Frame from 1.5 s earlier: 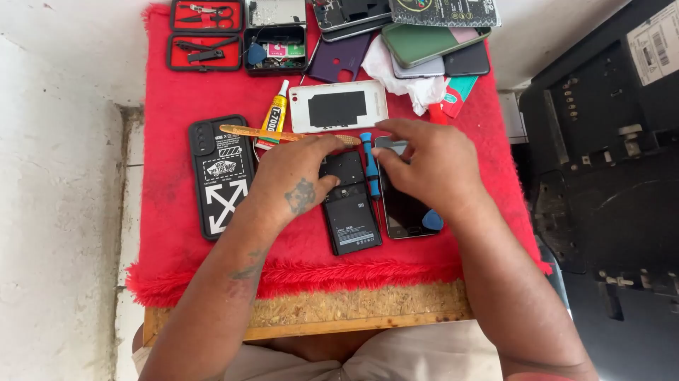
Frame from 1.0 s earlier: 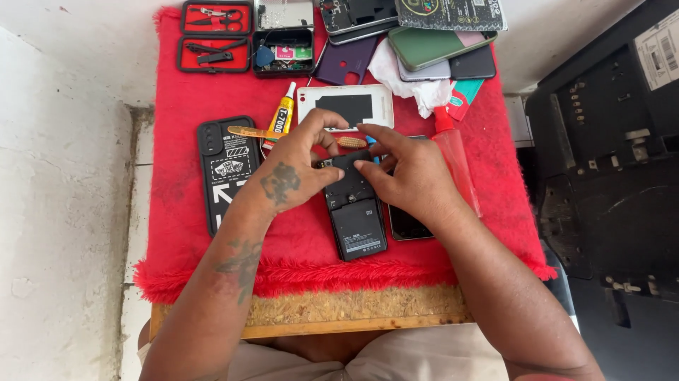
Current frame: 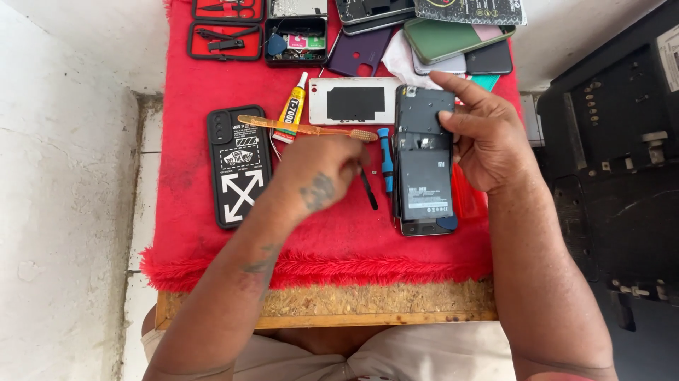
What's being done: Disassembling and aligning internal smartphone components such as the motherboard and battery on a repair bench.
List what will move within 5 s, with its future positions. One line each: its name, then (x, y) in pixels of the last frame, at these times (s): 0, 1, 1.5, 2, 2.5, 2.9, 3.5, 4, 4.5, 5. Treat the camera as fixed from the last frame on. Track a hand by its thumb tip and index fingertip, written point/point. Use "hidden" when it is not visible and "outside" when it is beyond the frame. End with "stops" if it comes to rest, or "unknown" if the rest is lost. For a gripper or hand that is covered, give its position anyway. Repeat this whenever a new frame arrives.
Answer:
opened black smartphone body: (424, 153) (363, 201) (361, 202) (364, 202) (344, 178) (359, 183) stops
black phone battery: (426, 183) (380, 222) (377, 219) (378, 219) (367, 184) (375, 193) stops
thin black pry tool: (368, 187) (348, 149) (358, 159) (378, 144) (370, 154) (366, 174) (373, 178) (368, 168) stops
black motherboard cover with silver underside: (424, 111) (343, 177) (339, 186) (350, 176) (330, 175) (334, 184) (339, 181) stops
left hand: (353, 164)/(369, 164) (328, 144)/(335, 142) (350, 155)/(356, 155) (353, 183)/(357, 158) (338, 161)/(329, 149) (333, 169)/(339, 151) (338, 179)/(346, 149) (340, 188)/(348, 150) stops
right hand: (440, 115)/(434, 76) (362, 172)/(344, 131) (366, 163)/(354, 156) (395, 155)/(386, 149) (391, 161)/(383, 153) (383, 177)/(378, 169) (392, 180)/(386, 174) (386, 170)/(379, 166) stops

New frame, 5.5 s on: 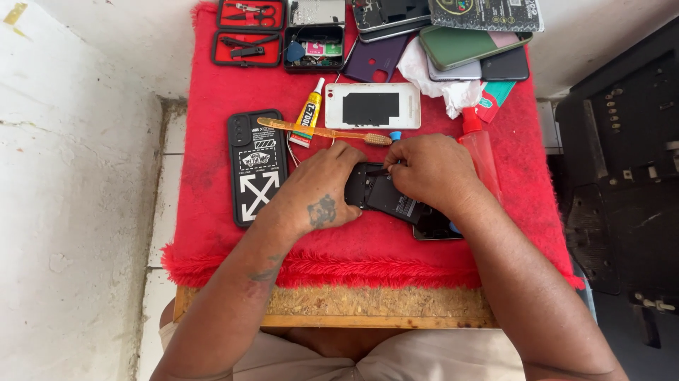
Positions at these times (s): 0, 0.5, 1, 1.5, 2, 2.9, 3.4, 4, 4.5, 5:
opened black smartphone body: (373, 186) (375, 185) (373, 184) (374, 183) (375, 180) (395, 173) (388, 177) (392, 174) stops
black phone battery: (393, 198) (389, 196) (386, 194) (386, 194) (385, 190) (403, 171) (399, 173) (402, 169) (409, 160) (406, 163)
black motherboard cover with silver underside: (355, 185) (358, 184) (357, 183) (357, 183) (357, 181) (382, 183) (371, 187) (380, 189) stops
left hand: (356, 212)/(363, 160) (358, 207)/(364, 159) (355, 205)/(362, 157) (357, 204)/(362, 157) (361, 202)/(365, 145) (399, 199)/(391, 145) (377, 208)/(371, 154) (392, 201)/(380, 165) (392, 200)/(379, 175) (390, 199)/(384, 162)
right hand: (398, 167)/(389, 167) (392, 170)/(391, 169) (389, 168)/(388, 166) (388, 170)/(386, 168) (389, 163)/(387, 163) (413, 162)/(410, 157) (413, 155)/(411, 148) (419, 150)/(418, 142) (425, 134)/(424, 133) (416, 142)/(414, 143)

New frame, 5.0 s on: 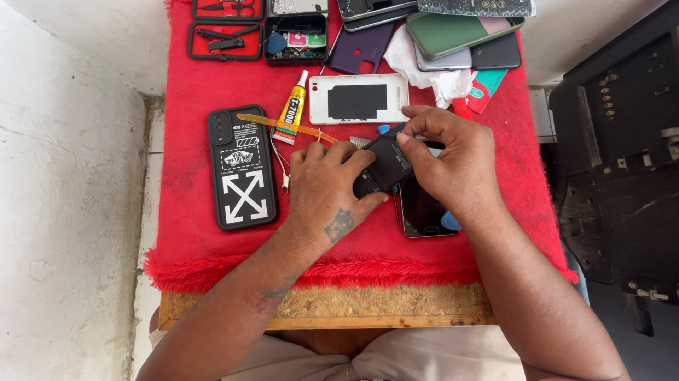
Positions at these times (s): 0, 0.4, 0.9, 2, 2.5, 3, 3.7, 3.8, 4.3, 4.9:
opened black smartphone body: (382, 166) (376, 168) (367, 162) (369, 161) (369, 160) (366, 159) (366, 160) stops
black phone battery: (393, 160) (392, 165) (427, 186) hidden hidden hidden hidden hidden hidden hidden
left hand: (379, 197)/(371, 159) (379, 196)/(366, 152) (363, 199)/(353, 146) (355, 206)/(357, 154) (356, 206)/(359, 153) (355, 205)/(353, 150) (357, 203)/(356, 140) (357, 203)/(358, 139) (358, 201)/(359, 142) (361, 201)/(355, 157)
right hand: (403, 137)/(401, 138) (399, 146)/(395, 145) (432, 159)/(426, 162) (383, 166)/(382, 163) (382, 169)/(375, 165) (379, 168)/(374, 167) (381, 166)/(377, 165) (381, 165)/(379, 164) (378, 171)/(377, 164) (376, 170)/(374, 167)

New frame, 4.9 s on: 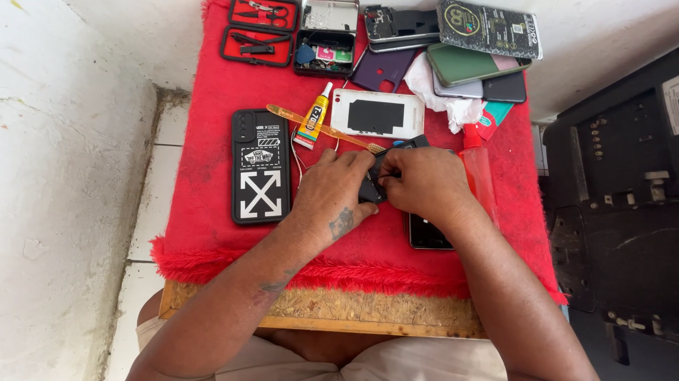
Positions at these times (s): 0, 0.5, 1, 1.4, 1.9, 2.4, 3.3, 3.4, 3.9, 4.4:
opened black smartphone body: (378, 173) (381, 173) (392, 175) (392, 175) (392, 175) (392, 175) (387, 169) (384, 168) stops
black phone battery: hidden hidden hidden (450, 182) (450, 182) (434, 202) (437, 193) (436, 193) (430, 191) (434, 204)
thin black pry tool: (388, 175) (390, 173) (398, 197) (367, 228) (383, 228) stops
black motherboard cover with silver underside: (368, 188) (362, 191) (342, 171) (341, 171) (340, 184) (340, 176) hidden hidden hidden hidden
left hand: (372, 209)/(371, 166) (369, 209)/(373, 159) (351, 186)/(357, 135) (351, 185)/(358, 133) (349, 153)/(351, 129) (349, 153)/(354, 125) (377, 205)/(378, 134) (377, 203)/(376, 132) (377, 201)/(375, 127) (373, 199)/(375, 124)
right hand: (390, 180)/(387, 177) (391, 177)/(388, 173) (397, 203)/(395, 199) (378, 220)/(374, 219) (391, 213)/(384, 208) (435, 187)/(435, 188) (440, 192)/(439, 169) (434, 200)/(433, 167) (418, 214)/(420, 161) (427, 202)/(419, 143)

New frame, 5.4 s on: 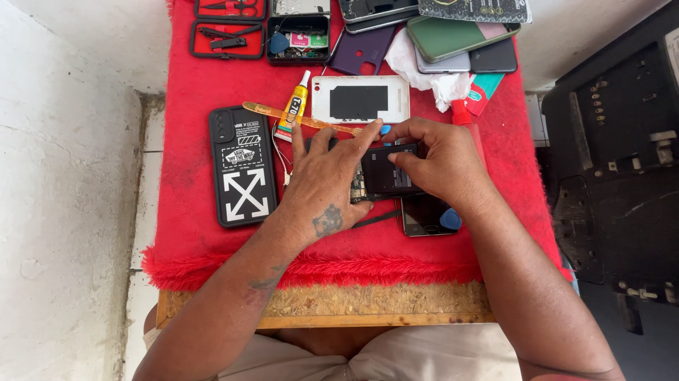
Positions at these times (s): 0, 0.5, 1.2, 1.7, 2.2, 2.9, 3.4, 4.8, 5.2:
opened black smartphone body: (384, 173) (383, 173) (379, 174) (376, 135) (356, 143) (358, 153) (360, 152) (354, 158) (352, 160)
black phone battery: (395, 169) (393, 172) (390, 176) (389, 146) (363, 158) (359, 173) (362, 176) (354, 184) (353, 186)
left hand: (365, 206)/(377, 120) (362, 203)/(380, 119) (358, 186)/(367, 104) (329, 149)/(269, 102) (336, 137)/(341, 114) (353, 143)/(349, 107) (351, 145)/(353, 126) (350, 139)/(345, 118) (348, 139)/(344, 121)
right hand: (395, 159)/(387, 139) (402, 161)/(395, 147) (390, 166)/(388, 163) (398, 135)/(398, 120) (374, 149)/(378, 132) (368, 158)/(365, 146) (365, 152)/(363, 149) (359, 157)/(357, 156) (359, 158)/(358, 159)

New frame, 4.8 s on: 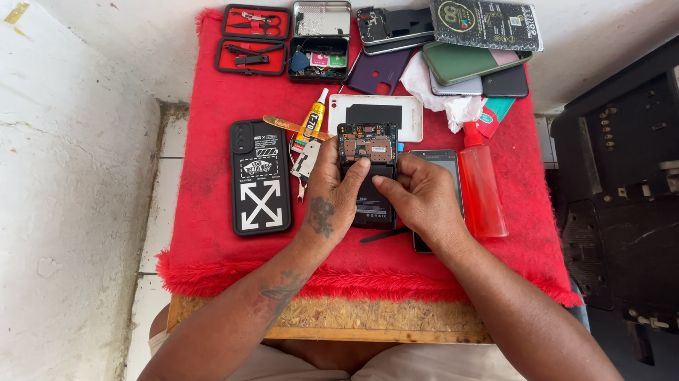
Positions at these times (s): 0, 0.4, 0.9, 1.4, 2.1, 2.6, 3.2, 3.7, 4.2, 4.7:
opened black smartphone body: (368, 175) (366, 176) (364, 180) (372, 171) (369, 156) (384, 140) (380, 126) (378, 131) (383, 139) (379, 153)
black phone battery: (370, 201) (368, 203) (366, 206) (377, 195) (373, 172) (387, 152) (383, 143) (383, 147) (386, 154) (381, 168)
left hand: (366, 157)/(361, 136) (363, 156)/(360, 138) (362, 157)/(357, 144) (378, 173)/(361, 127) (375, 167)/(353, 121) (385, 190)/(354, 113) (378, 178)/(357, 118) (385, 185)/(365, 125) (384, 182)/(379, 144) (372, 170)/(375, 158)
right hand: (373, 174)/(371, 173) (373, 175)/(371, 175) (370, 179)/(367, 179) (375, 169)/(373, 170) (378, 197)/(370, 139) (391, 183)/(388, 125) (389, 182)/(385, 165) (397, 184)/(391, 177) (393, 176)/(393, 185) (390, 186)/(392, 190)

